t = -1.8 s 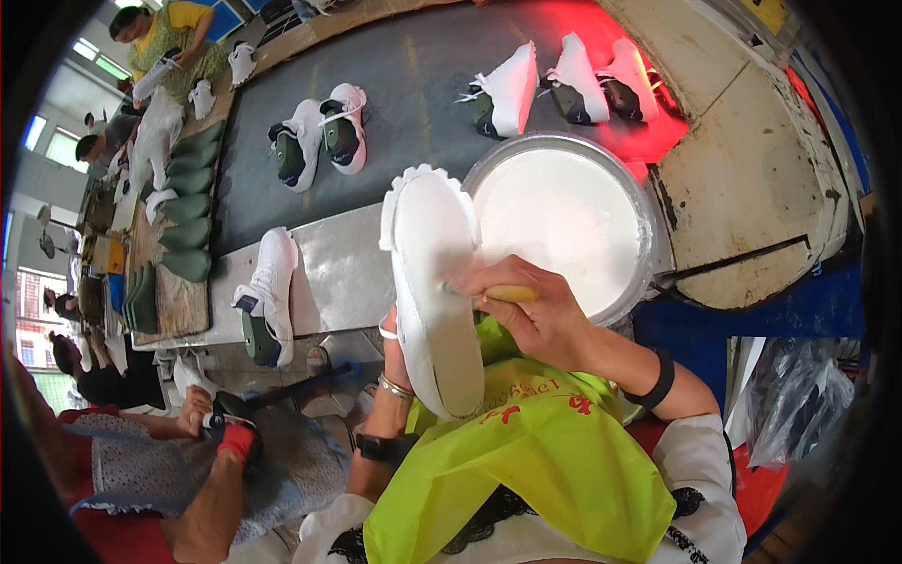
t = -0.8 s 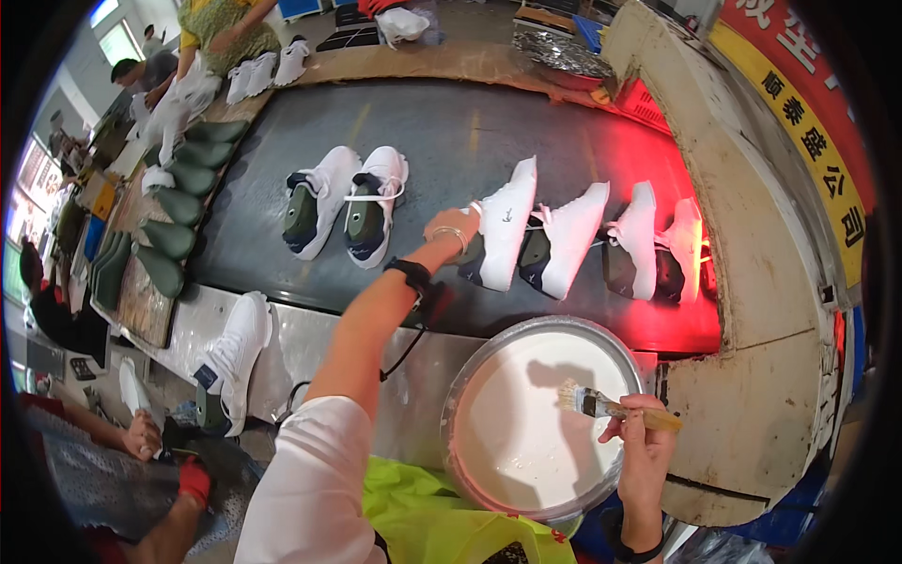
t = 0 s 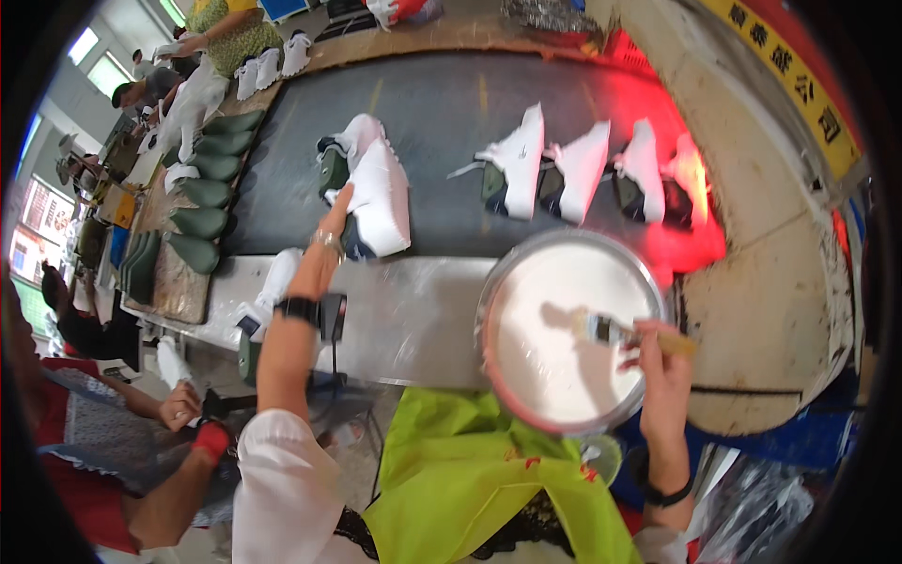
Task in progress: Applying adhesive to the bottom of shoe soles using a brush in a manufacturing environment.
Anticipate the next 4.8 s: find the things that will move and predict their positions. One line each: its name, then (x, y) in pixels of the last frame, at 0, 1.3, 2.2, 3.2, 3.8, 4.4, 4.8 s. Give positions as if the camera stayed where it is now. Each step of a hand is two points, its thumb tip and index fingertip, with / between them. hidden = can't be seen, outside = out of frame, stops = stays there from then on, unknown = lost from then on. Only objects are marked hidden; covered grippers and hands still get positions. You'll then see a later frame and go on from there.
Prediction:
wooden-handled glue brush: (634, 336) (522, 327) (512, 386) (531, 357) (582, 316) (577, 297) (586, 297)
white sneaker on green last: (376, 200) (473, 387) (472, 376) (472, 385) (439, 371) (469, 375) (472, 367)
left hand: (352, 184)/(356, 201) (422, 373)/(459, 370) (421, 362)/(457, 361) (421, 371)/(461, 372) (393, 362)/(430, 358) (412, 361)/(451, 364) (417, 351)/(453, 355)
right hand: (648, 332)/(635, 325) (530, 311)/(520, 308) (510, 396)/(510, 380) (531, 350)/(530, 347) (589, 306)/(585, 306) (571, 304)/(572, 296) (592, 298)/(583, 287)

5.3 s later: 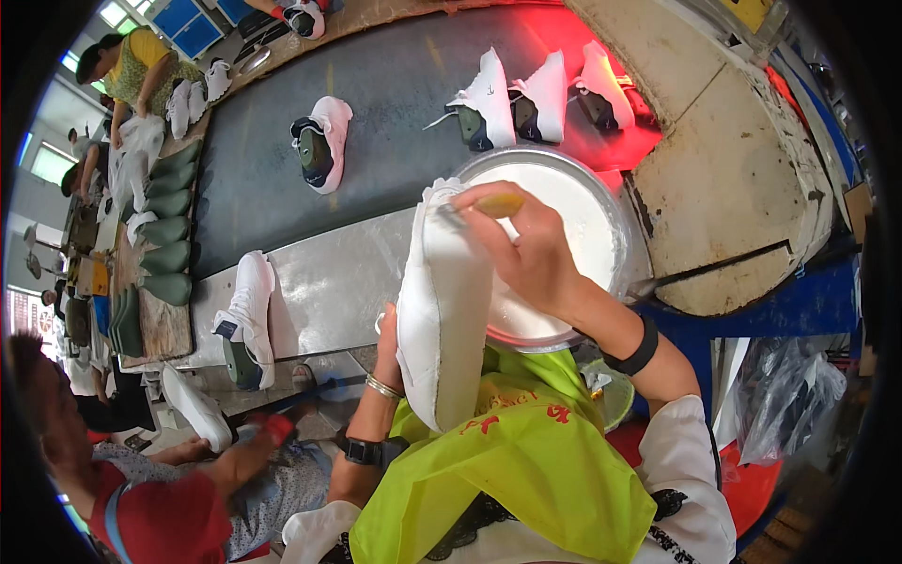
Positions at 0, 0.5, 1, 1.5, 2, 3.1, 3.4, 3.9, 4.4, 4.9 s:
wooden-handled glue brush: (482, 207) (472, 257) (472, 248) (570, 203) (571, 199) (553, 246) (529, 223) (531, 215) (501, 188) (464, 275)
white sneaker on green last: (444, 307) (429, 303) (401, 237) (426, 108) stops
white sneaker on green last: (321, 144) (321, 144) (321, 144) (321, 144) (324, 116) (300, 281) (358, 328) (431, 327) (447, 321) (441, 320)
left hand: (392, 297)/(424, 294) (382, 300)/(415, 293) (353, 245)/(383, 237) (411, 100)/(398, 128) (340, 122)/(294, 147) (296, 267)/(297, 274) (331, 359)/(366, 335) (394, 346)/(433, 336) (409, 334)/(443, 324) (404, 333)/(436, 319)
right hand: (472, 214)/(469, 201) (470, 252)/(466, 249) (474, 259)/(466, 243) (579, 197)/(568, 197) (588, 188)/(574, 186) (577, 231)/(564, 230) (529, 214)/(528, 212) (533, 207)/(529, 205) (498, 174)/(492, 187) (472, 286)/(462, 270)

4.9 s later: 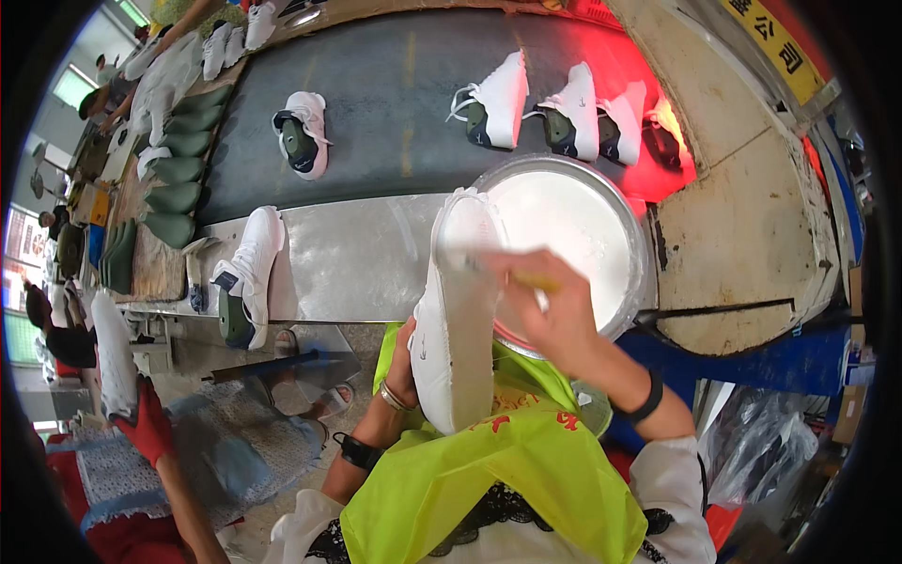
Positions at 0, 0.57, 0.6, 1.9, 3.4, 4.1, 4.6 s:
wooden-handled glue brush: (500, 271) (505, 242) (505, 228) (556, 211) (601, 215) (621, 230) (629, 298)
white sneaker on green last: (458, 310) (462, 312) (462, 312) (460, 297) (485, 110) (492, 106) (492, 106)
white sneaker on green last: (303, 134) (303, 134) (303, 134) (303, 134) (303, 134) (297, 79) (343, 310)
left hand: (413, 317)/(447, 309) (411, 317)/(447, 314) (411, 318)/(446, 315) (412, 300)/(446, 301) (468, 89)/(448, 111) (344, 112)/(321, 129) (310, 323)/(356, 300)
right hand: (505, 283)/(500, 265) (520, 197)/(518, 222) (512, 202)/(512, 231) (559, 216)/(558, 208) (618, 207)/(605, 207) (640, 224)/(627, 231) (653, 280)/(637, 276)

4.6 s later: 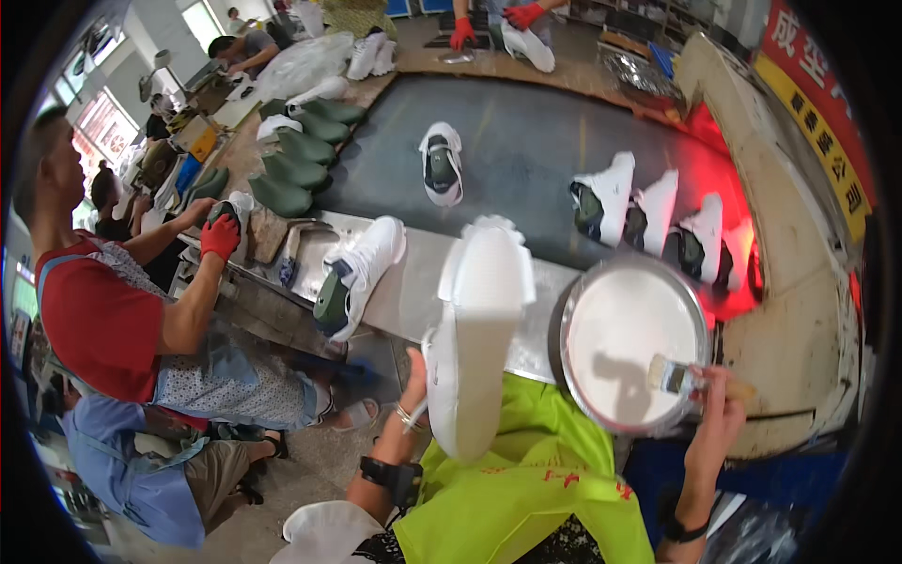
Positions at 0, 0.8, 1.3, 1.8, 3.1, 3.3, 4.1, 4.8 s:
wooden-handled glue brush: (699, 384) (664, 313) (664, 287) (656, 291) (642, 287) (653, 276) (658, 305) (644, 299)
white sneaker on green last: (476, 336) (553, 362) (566, 367) (565, 347) (561, 358) (557, 350) (541, 347) (520, 328)
left hand: (408, 339)/(460, 333) (499, 360)/(528, 368) (511, 364)/(542, 372) (509, 347)/(543, 351) (507, 357)/(528, 359) (495, 351)/(533, 357) (488, 347)/(526, 356) (469, 334)/(508, 338)
right hand: (721, 371)/(708, 367) (669, 310)/(665, 306) (672, 276)/(653, 279) (656, 303)/(655, 293) (646, 279)/(640, 285) (658, 269)/(649, 271) (665, 313)/(656, 304) (649, 295)/(638, 290)

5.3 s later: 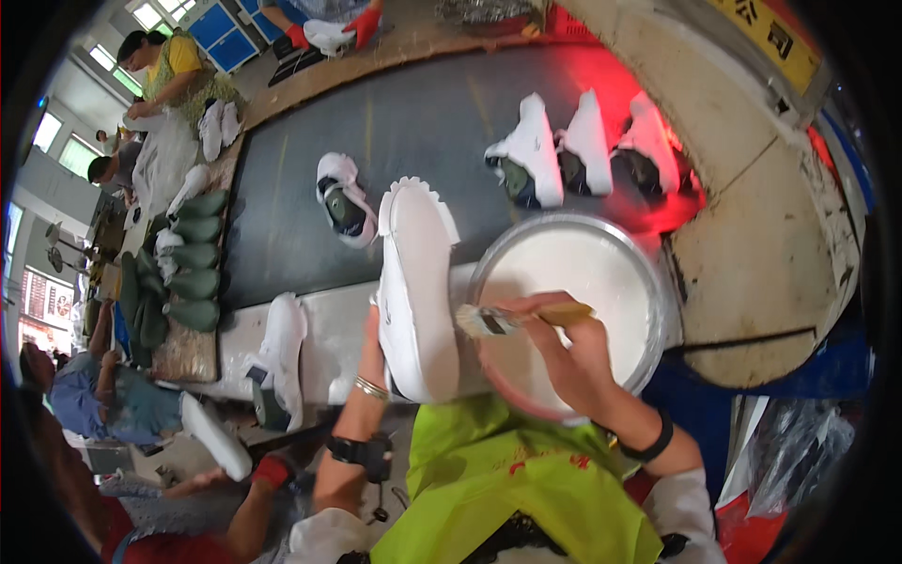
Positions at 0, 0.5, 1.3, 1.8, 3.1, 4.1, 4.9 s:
wooden-handled glue brush: (521, 317) (595, 271) (637, 297) (631, 348) (586, 275) (547, 374) (492, 380)
white sneaker on green last: (417, 289) (445, 170) (459, 178) stops
white sneaker on green last: (345, 199) (345, 199) (329, 226) (339, 324) (443, 417) (480, 419) (484, 420)
left hand: (366, 303)/(410, 293) (441, 159)/(420, 179) (312, 216)/(318, 233) (326, 336)/(312, 336) (453, 448)/(448, 415) (488, 449)/(456, 403) (497, 453)/(465, 403)
right hand: (527, 325)/(517, 312) (609, 265)/(598, 261) (663, 286)/(646, 284) (660, 340)/(641, 326) (587, 265)/(580, 264) (542, 379)/(536, 367) (486, 363)/(490, 368)

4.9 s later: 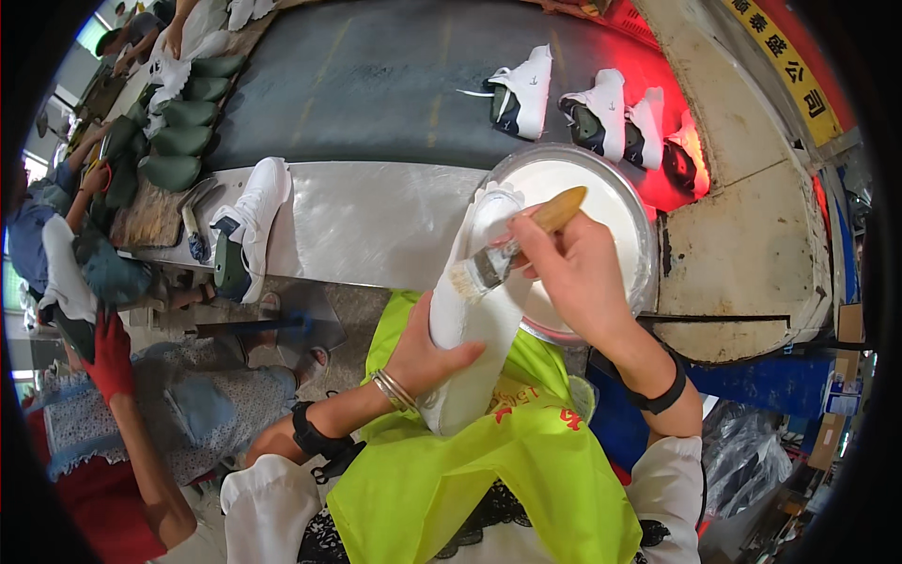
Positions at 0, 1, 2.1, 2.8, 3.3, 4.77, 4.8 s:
wooden-handled glue brush: (517, 244) (597, 208) (518, 196) (525, 213) (605, 244) (629, 221) (630, 222)
white sneaker on green last: (475, 310) (441, 293) (478, 308) (456, 300) (407, 153) (438, 88) (438, 88)
white sneaker on green last: (249, 228) (249, 228) (249, 228) (249, 228) (249, 228) (302, 127) (313, 124)
left hand: (482, 349)/(453, 294) (446, 329)/(421, 291) (481, 346)/(448, 286) (460, 341)/(433, 293) (414, 146)/(415, 151) (309, 105)/(276, 126) (315, 105)/(275, 119)
right hand: (521, 219)/(514, 236) (598, 209)/(595, 199) (521, 184)/(519, 191) (531, 215)/(526, 204) (613, 245)/(605, 238) (641, 217)/(628, 225) (641, 217)/(627, 225)

